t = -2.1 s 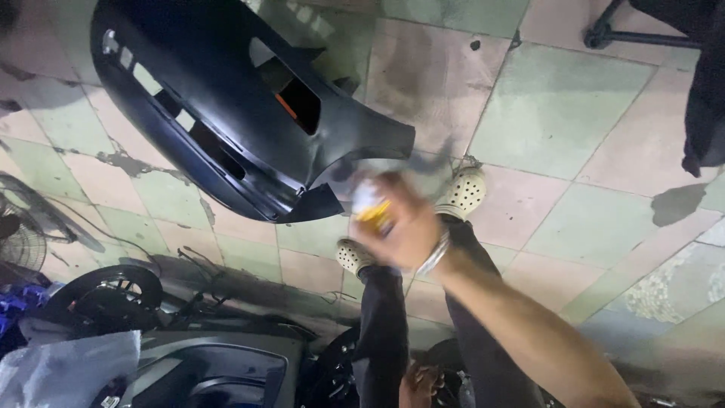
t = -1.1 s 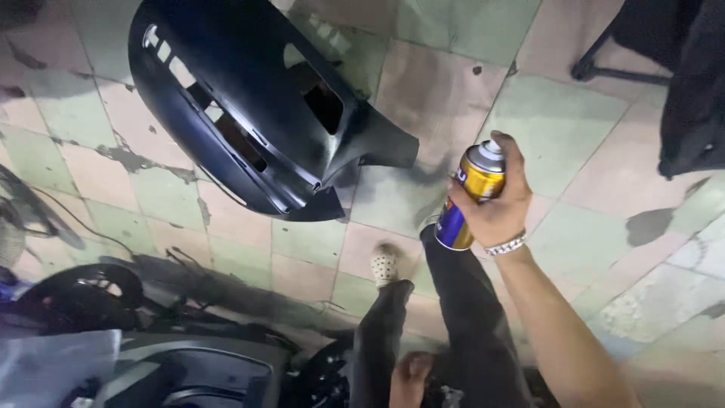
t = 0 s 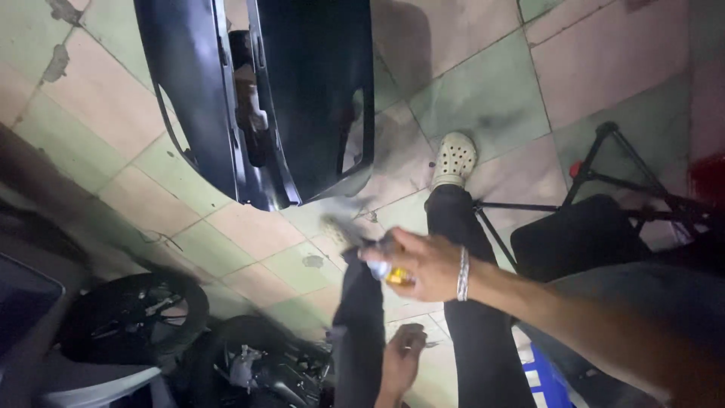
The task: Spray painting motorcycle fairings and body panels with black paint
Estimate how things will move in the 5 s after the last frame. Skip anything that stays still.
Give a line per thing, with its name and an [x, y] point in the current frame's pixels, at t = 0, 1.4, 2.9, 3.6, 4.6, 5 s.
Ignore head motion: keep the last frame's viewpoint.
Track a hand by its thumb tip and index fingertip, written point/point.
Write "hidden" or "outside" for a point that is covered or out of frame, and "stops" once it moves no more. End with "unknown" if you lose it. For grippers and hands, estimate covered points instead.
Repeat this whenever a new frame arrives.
yellow and purple spray paint can: [395, 273] [422, 156] [425, 76] [346, 327] outside hidden
left hand: [421, 337]/[422, 329] [430, 333]/[434, 326] [443, 327]/[447, 321] [352, 363]/[358, 350] outside outside
right hand: [388, 278]/[363, 245] [397, 170]/[398, 119] [390, 92]/[416, 27] [324, 320]/[327, 271] outside unknown

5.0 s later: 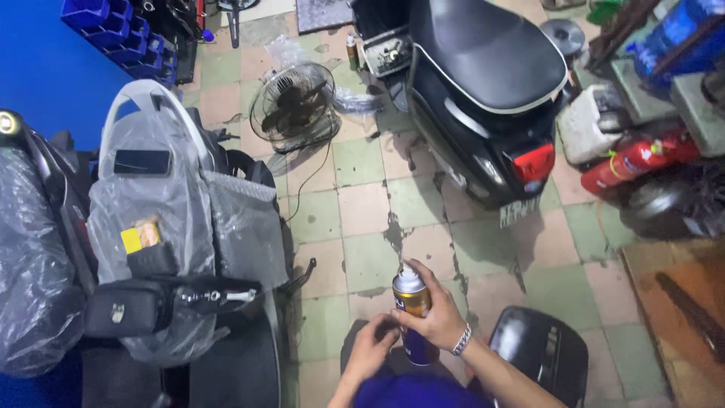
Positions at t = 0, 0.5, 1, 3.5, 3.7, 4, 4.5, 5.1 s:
yellow and purple spray paint can: [415, 315] [373, 151] [334, 22] outside outside outside outside outside
left hand: [397, 331]/[400, 322] [353, 188]/[356, 183] [315, 60]/[318, 61] unknown
right hand: [393, 312]/[407, 260] [360, 146]/[381, 112] [323, 20]/outside outside outside outside outside outside

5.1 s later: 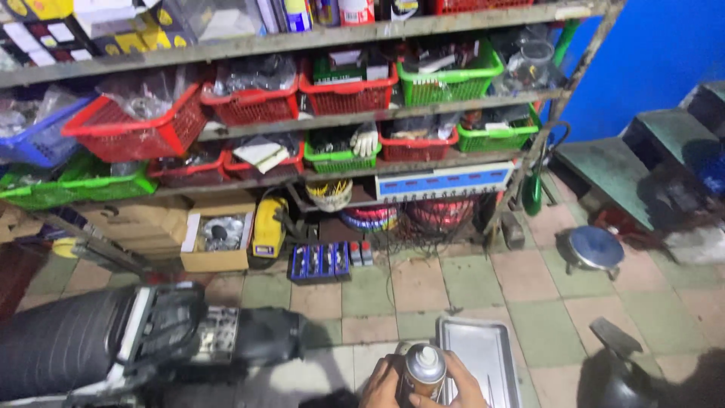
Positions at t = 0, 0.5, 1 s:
yellow and purple spray paint can: [423, 377] [336, 93] outside
left hand: [417, 396]/[412, 351] [353, 102]/[333, 96] [332, 9]/[301, 7]
right hand: [408, 393]/[422, 351] [429, 239]/[435, 220] [431, 231]/[441, 219]

